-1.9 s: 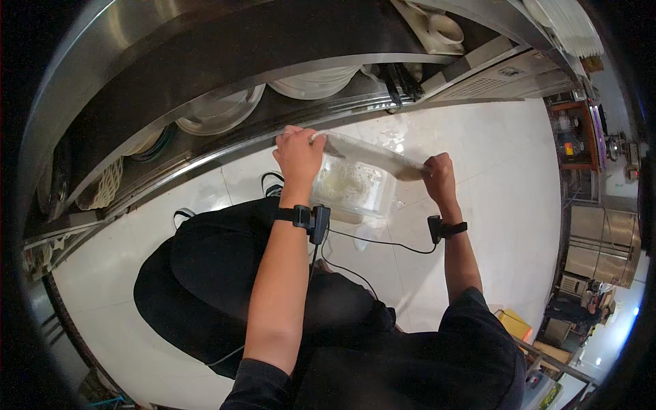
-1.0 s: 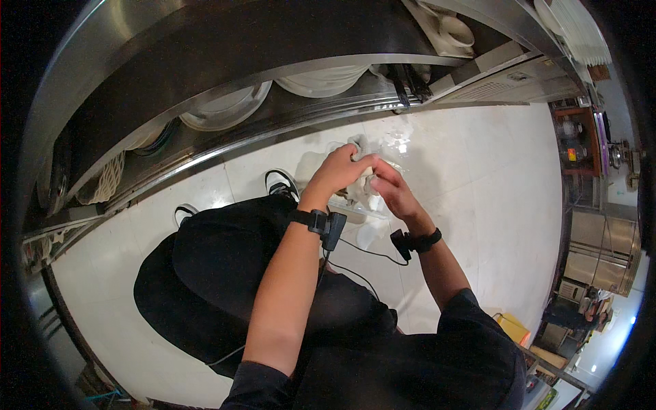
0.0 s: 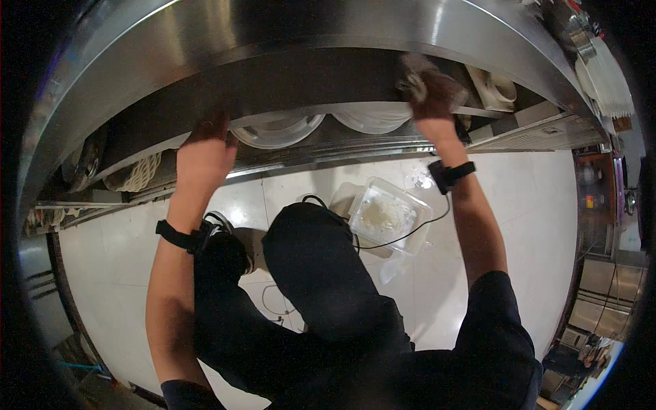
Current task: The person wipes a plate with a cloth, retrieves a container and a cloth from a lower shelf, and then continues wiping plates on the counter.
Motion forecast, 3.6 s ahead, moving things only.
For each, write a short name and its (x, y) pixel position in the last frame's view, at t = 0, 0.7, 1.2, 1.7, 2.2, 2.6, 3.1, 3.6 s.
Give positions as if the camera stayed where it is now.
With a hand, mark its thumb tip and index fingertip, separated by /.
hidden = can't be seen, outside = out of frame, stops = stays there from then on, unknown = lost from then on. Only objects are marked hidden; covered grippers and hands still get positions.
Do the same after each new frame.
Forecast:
beige cleaning cloth: (428, 80) (395, 76) (449, 71) (276, 68) (469, 63) (244, 72) (456, 66) (323, 32)
right hand: (406, 102)/(414, 74) (366, 88)/(368, 69) (434, 91)/(433, 76) (268, 93)/(255, 74) (463, 71)/(455, 62) (239, 103)/(224, 82) (447, 70)/(441, 55) (318, 49)/(315, 27)

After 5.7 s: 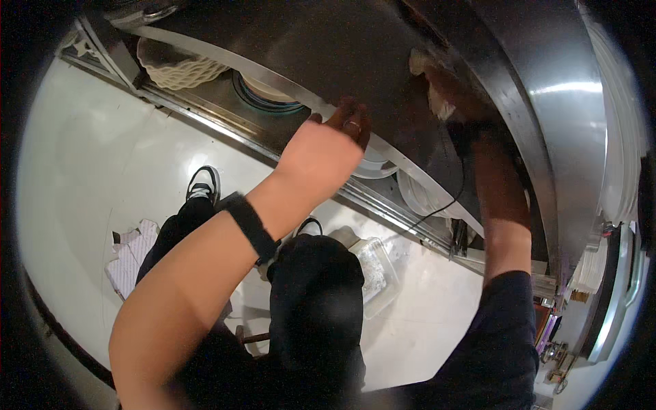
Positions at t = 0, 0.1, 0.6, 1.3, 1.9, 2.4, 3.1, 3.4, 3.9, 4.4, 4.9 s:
beige cleaning cloth: (430, 82) (422, 82) (421, 82) (404, 82) (409, 124) (369, 28) (384, 29) (317, 59) (350, 37) (355, 26) outside
left hand: (335, 150)/(349, 124) (344, 151)/(354, 129) (334, 152)/(341, 136) (320, 164)/(320, 161) (269, 118)/(270, 88) (260, 114)/(267, 88) (256, 119)/(265, 99) (241, 118)/(243, 107) (247, 116)/(252, 105) (257, 106)/(259, 100) (267, 109)/(265, 105)
right hand: (419, 96)/(418, 78) (416, 95)/(415, 72) (407, 92)/(404, 66) (394, 99)/(390, 72) (400, 162)/(399, 128) (364, 47)/(355, 22) (364, 33)/(357, 12) (332, 79)/(314, 51) (358, 56)/(351, 40) (355, 34)/(350, 22) (321, 0)/outside

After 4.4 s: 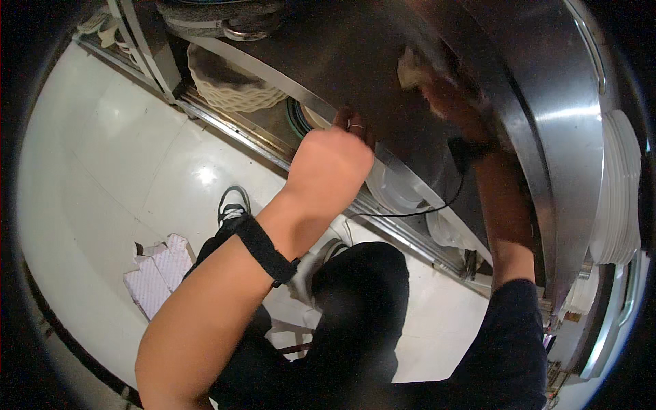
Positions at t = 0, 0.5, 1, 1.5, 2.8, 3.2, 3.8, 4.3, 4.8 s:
beige cleaning cloth: (418, 76) (404, 37) (368, 156) (342, 94) (445, 114) (391, 179) (490, 236) (429, 164) (495, 231)
left hand: (348, 157)/(347, 150) (359, 163)/(355, 158) (285, 166)/(281, 144) (278, 172)/(269, 171) (317, 150)/(313, 115) (313, 152)/(328, 103) (313, 180)/(329, 126) (295, 163)/(318, 109) (301, 169)/(313, 124)
right hand: (418, 85)/(413, 70) (387, 41)/(385, 32) (395, 187)/(377, 176) (316, 100)/(299, 81) (424, 122)/(422, 107) (415, 197)/(399, 189) (477, 248)/(489, 234) (401, 192)/(403, 162) (476, 238)/(485, 221)

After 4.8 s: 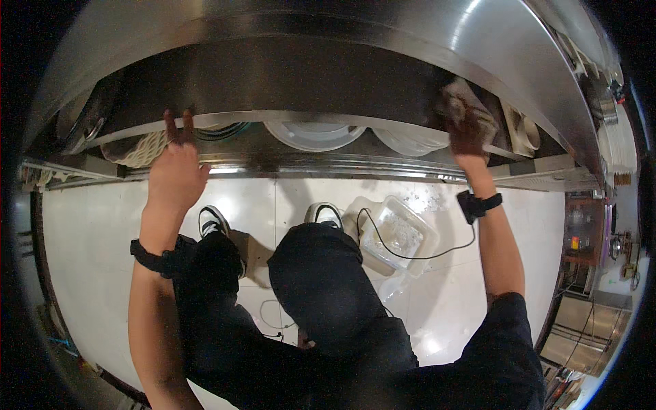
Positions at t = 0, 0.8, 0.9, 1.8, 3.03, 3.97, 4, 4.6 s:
beige cleaning cloth: (467, 109) (293, 53) (379, 68) (165, 54) (470, 117) (474, 114) (473, 112) (465, 100)
left hand: (198, 170)/(183, 133) (196, 162)/(177, 116) (195, 164)/(178, 120) (196, 156)/(190, 153) (288, 407)/(267, 393) (295, 397)/(284, 397) (293, 397)/(282, 398) (164, 154)/(158, 132)
right hand: (451, 129)/(447, 103) (281, 62)/(270, 52) (361, 68)/(358, 60) (148, 79)/(156, 64) (450, 113)/(463, 101) (451, 108)/(463, 92) (449, 110)/(461, 93) (463, 112)/(461, 96)

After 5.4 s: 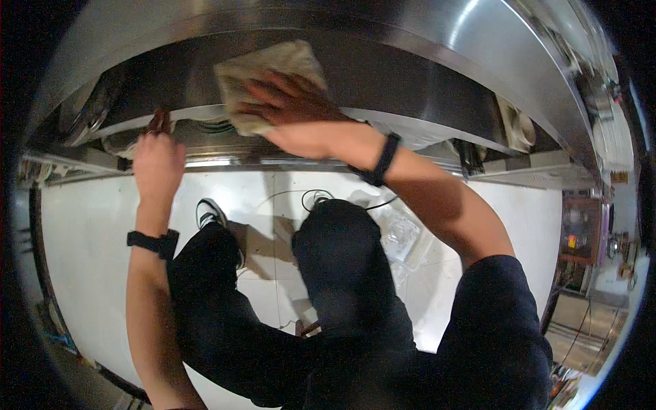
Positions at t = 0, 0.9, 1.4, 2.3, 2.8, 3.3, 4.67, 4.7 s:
beige cleaning cloth: (271, 84) (405, 98) (429, 96) (291, 76) (486, 96) (189, 58) (243, 28) (227, 34)
left hand: (174, 144)/(163, 144) (162, 149)/(147, 133) (158, 141)/(147, 113) (175, 140)/(161, 111) (184, 141)/(173, 111) (177, 147)/(169, 114) (193, 146)/(183, 137) (194, 146)/(185, 136)
right hand: (257, 134)/(241, 100) (393, 133)/(380, 101) (416, 111)/(412, 86) (274, 104)/(262, 86) (464, 124)/(462, 111) (168, 87)/(161, 75) (220, 66)/(215, 48) (203, 70)/(198, 51)

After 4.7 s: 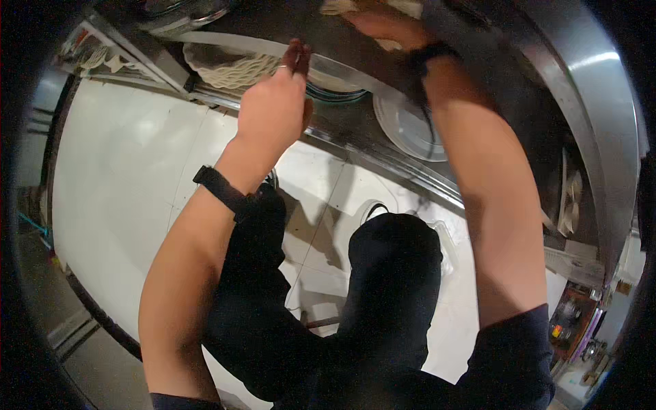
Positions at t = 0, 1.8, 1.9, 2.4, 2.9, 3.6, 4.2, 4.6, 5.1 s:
beige cleaning cloth: (371, 10) (410, 84) (410, 82) (410, 76) (414, 76) (408, 79) (274, 86) (265, 69) (375, 126)
stone pot stacked with plates: (187, 10) (193, 6) (191, 5) outside outside outside (222, 5) (228, 9) (358, 38)
left hand: (299, 102)/(293, 86) (238, 43)/(242, 16) (240, 56)/(249, 24) (243, 6)/(242, 6) (229, 19)/(250, 10) (224, 33)/(227, 53) (177, 22)/(181, 30) (185, 22)/(178, 43) (305, 40)/(298, 27)
right hand: (333, 31)/(332, 10) (403, 113)/(400, 85) (400, 116)/(399, 83) (408, 109)/(407, 83) (412, 109)/(410, 80) (405, 106)/(404, 79) (287, 35)/(264, 42) (308, 24)/(278, 22) (412, 88)/(382, 86)

